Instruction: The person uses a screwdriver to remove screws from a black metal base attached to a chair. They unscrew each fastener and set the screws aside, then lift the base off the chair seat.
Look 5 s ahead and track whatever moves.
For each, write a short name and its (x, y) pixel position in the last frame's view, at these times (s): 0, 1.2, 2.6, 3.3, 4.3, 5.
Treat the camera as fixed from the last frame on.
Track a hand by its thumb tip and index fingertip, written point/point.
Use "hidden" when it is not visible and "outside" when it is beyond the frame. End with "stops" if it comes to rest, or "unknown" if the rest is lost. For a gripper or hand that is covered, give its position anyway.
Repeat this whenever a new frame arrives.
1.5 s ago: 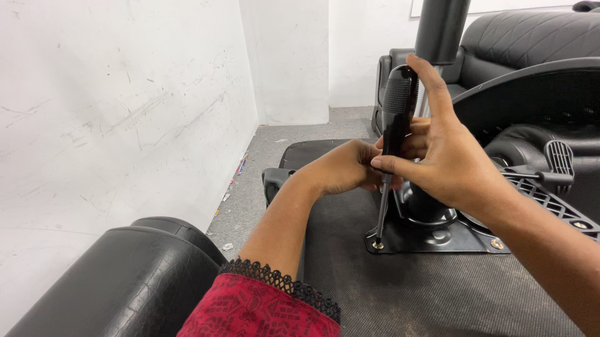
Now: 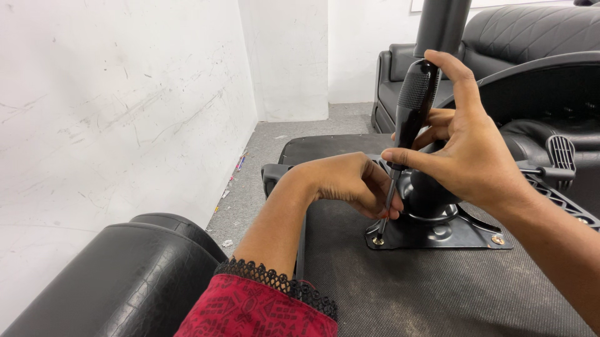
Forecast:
right hand: (391, 159)/(434, 57) (385, 160)/(432, 56) (384, 153)/(418, 62) (388, 160)/(399, 144) (393, 163)/(406, 144) (392, 163)/(405, 147)

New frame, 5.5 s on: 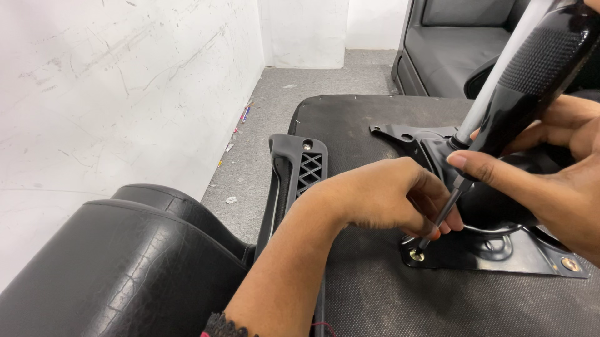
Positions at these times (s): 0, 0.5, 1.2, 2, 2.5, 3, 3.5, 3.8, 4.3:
black-handled screwdriver: (492, 137) (482, 135) (477, 151) (473, 163) (482, 164) (480, 160) (498, 164) (486, 164) (494, 160)
left hand: (420, 233)/(449, 225) (411, 238)/(434, 225) (422, 245)/(426, 237) (462, 209)/(476, 205) (483, 222)/(470, 200) (487, 236)/(461, 200) (476, 233)/(471, 215) (476, 236)/(465, 213) (490, 241)/(466, 205)
right hand: (460, 161)/(480, 139) (464, 171)/(555, 4) (462, 163)/(556, 11) (463, 177)/(518, 20) (468, 169)/(526, 30) (485, 146)/(528, 13) (513, 90)/(536, 29) (503, 100)/(508, 34) (501, 109)/(545, 29)

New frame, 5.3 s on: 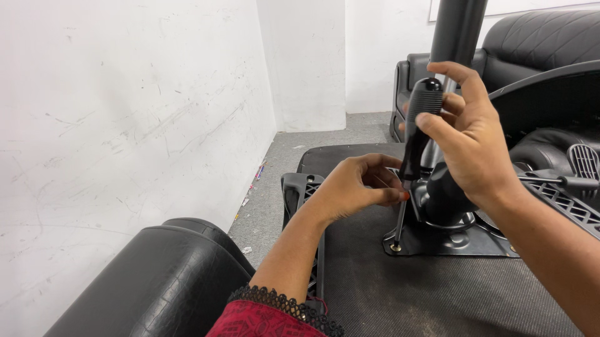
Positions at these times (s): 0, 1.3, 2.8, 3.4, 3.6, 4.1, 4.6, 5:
left hand: (403, 197)/(401, 168) (405, 197)/(407, 181) (403, 212)/(401, 195) (402, 222)/(401, 213) (403, 225)/(401, 216) (402, 222)/(400, 211) (405, 220)/(397, 214) (402, 226)/(396, 216)
right hand: (418, 115)/(433, 73) (414, 122)/(426, 78) (413, 126)/(421, 68) (408, 133)/(426, 69) (402, 133)/(427, 79) (406, 128)/(435, 76) (423, 131)/(439, 80) (413, 122)/(444, 67)

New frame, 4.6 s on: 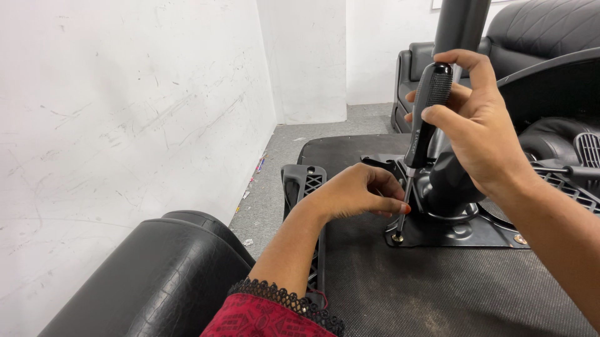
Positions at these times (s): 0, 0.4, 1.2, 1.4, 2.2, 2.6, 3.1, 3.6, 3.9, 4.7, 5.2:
black-handled screwdriver: (420, 142) (418, 142) (423, 141) (419, 141) (413, 142) (414, 144) (405, 145) (412, 147) (411, 142) stops
left hand: (407, 211)/(399, 205) (404, 216)/(398, 207) (394, 151)/(399, 185) (385, 146)/(398, 182) (375, 131)/(400, 176) (383, 132)/(400, 184) (394, 140)/(410, 181) (392, 140)/(402, 180) (394, 145)/(391, 191) (395, 148)/(391, 194) (395, 151)/(392, 193)
right hand: (426, 119)/(442, 66) (415, 110)/(448, 51) (408, 109)/(434, 58) (407, 116)/(431, 62) (418, 110)/(423, 58) (406, 119)/(430, 61) (381, 119)/(411, 62) (407, 118)/(427, 58) (395, 129)/(424, 61) (412, 121)/(425, 60) (421, 117)/(424, 59)

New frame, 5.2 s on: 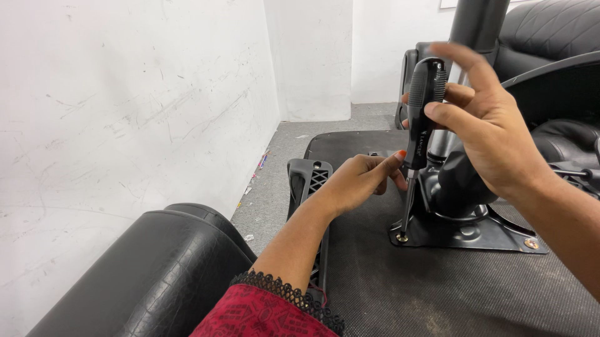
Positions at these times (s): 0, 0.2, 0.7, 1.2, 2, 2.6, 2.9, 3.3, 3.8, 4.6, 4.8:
black-handled screwdriver: (419, 140) (423, 141) (430, 140) (437, 141) (428, 141) (429, 141) (437, 142) (432, 145) (426, 144) (426, 143) (420, 144)
left hand: (402, 150)/(397, 193) (405, 153)/(398, 194) (404, 154)/(398, 195) (416, 179)/(402, 200) (415, 185)/(400, 195) (413, 183)/(401, 194) (413, 183)/(399, 193) (411, 186)/(398, 196) (408, 192)/(396, 198) (401, 221)/(397, 211) (402, 220)/(396, 215)
right hand: (431, 115)/(436, 56) (424, 109)/(436, 58) (435, 97)/(443, 60) (446, 82)/(457, 53) (454, 81)/(456, 49) (453, 82)/(461, 40) (440, 89)/(448, 60) (448, 89)/(451, 61) (453, 86)/(442, 66) (424, 88)/(441, 59) (434, 87)/(438, 54)

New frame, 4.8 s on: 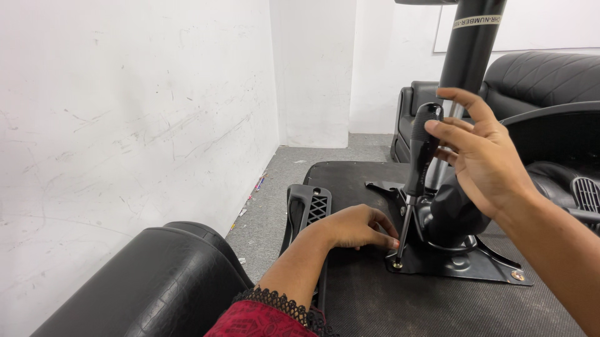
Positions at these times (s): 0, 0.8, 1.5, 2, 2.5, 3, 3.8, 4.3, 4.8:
left hand: (397, 248)/(392, 242) (398, 247)/(392, 242) (395, 252)/(387, 248) (391, 260)/(387, 252) stops
right hand: (430, 126)/(434, 97) (421, 131)/(434, 103) (431, 133)/(446, 97) (433, 132)/(447, 99) (433, 129)/(439, 100) (438, 127)/(439, 98) (424, 133)/(430, 106) stops

